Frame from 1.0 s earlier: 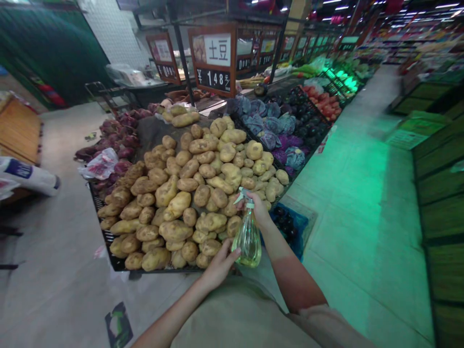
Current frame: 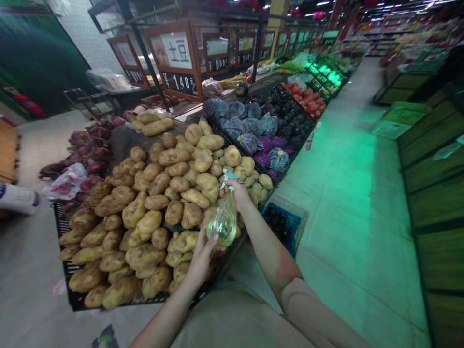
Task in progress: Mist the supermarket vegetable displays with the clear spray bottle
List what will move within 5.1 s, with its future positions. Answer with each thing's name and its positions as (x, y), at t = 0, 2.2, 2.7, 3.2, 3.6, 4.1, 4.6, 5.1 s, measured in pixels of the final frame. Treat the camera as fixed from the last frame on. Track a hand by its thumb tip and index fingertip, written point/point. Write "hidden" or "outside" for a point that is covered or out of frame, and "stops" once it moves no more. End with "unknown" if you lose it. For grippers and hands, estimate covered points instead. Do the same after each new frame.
clear spray bottle: (224, 214) (246, 284) (268, 250) (268, 228) (252, 209) (239, 178) (262, 178) (276, 195)
right hand: (228, 183)/(224, 181) (244, 245)/(240, 235) (264, 216)/(259, 210) (262, 199)/(258, 192) (247, 180)/(243, 175) (236, 143)/(232, 141) (260, 147)/(255, 145) (273, 164)/(265, 165)

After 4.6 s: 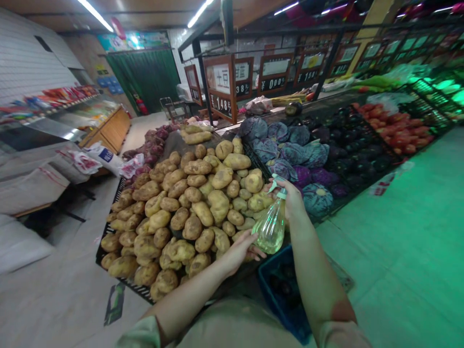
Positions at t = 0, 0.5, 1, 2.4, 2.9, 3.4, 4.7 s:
clear spray bottle: (271, 220) (286, 247) (296, 269) (275, 329) outside outside hidden
left hand: (254, 236)/(262, 234) (276, 266)/(282, 261) (291, 295)/(291, 288) outside outside outside unknown
right hand: (280, 183)/(274, 180) (295, 207)/(285, 204) (304, 226)/(294, 223) (288, 276)/(279, 270) (251, 286)/(243, 282) (228, 326)/(224, 310) unknown

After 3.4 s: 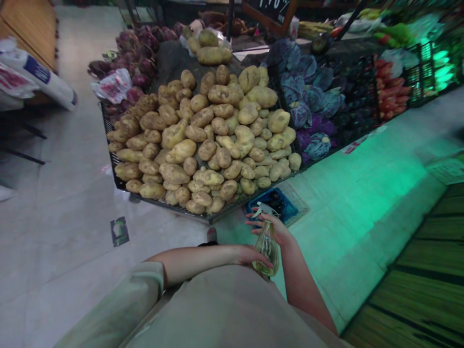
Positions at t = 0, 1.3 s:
clear spray bottle: (265, 246) outside
left hand: (271, 267)/(273, 264) outside
right hand: (264, 217)/(258, 210) outside

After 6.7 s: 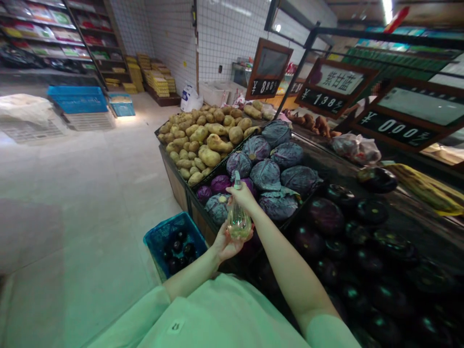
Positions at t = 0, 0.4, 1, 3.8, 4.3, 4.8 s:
clear spray bottle: (239, 213) (256, 188) (283, 182) (240, 233) (310, 230) (346, 237)
left hand: (229, 221)/(248, 222) (247, 196)/(265, 197) (273, 188)/(295, 194) (223, 234)/(234, 240) (287, 226)/(307, 244) (316, 231)/(338, 251)

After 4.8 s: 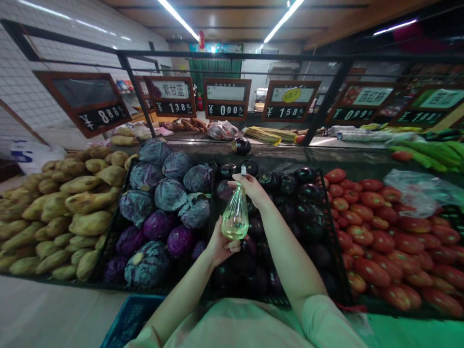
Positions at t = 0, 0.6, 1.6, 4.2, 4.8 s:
clear spray bottle: (236, 210) (242, 234) (283, 229) (270, 268) (208, 295)
left hand: (222, 221)/(242, 221) (229, 242)/(249, 245) (266, 236)/(285, 244) unknown
right hand: (237, 175)/(235, 176) (243, 198)/(238, 195) (292, 193)/(283, 190) (280, 227)/(277, 221) (217, 256)/(220, 242)

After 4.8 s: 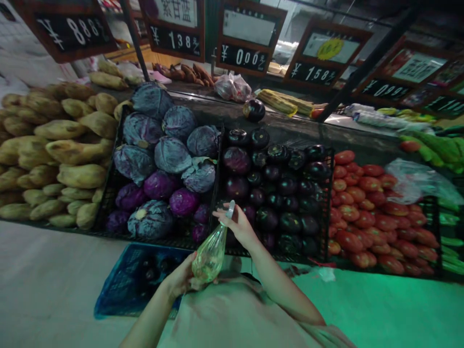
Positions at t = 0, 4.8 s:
clear spray bottle: (212, 249) (278, 325)
left hand: (199, 253)/(212, 272) outside/(266, 331)
right hand: (225, 218)/(227, 207) (283, 292)/(276, 289)

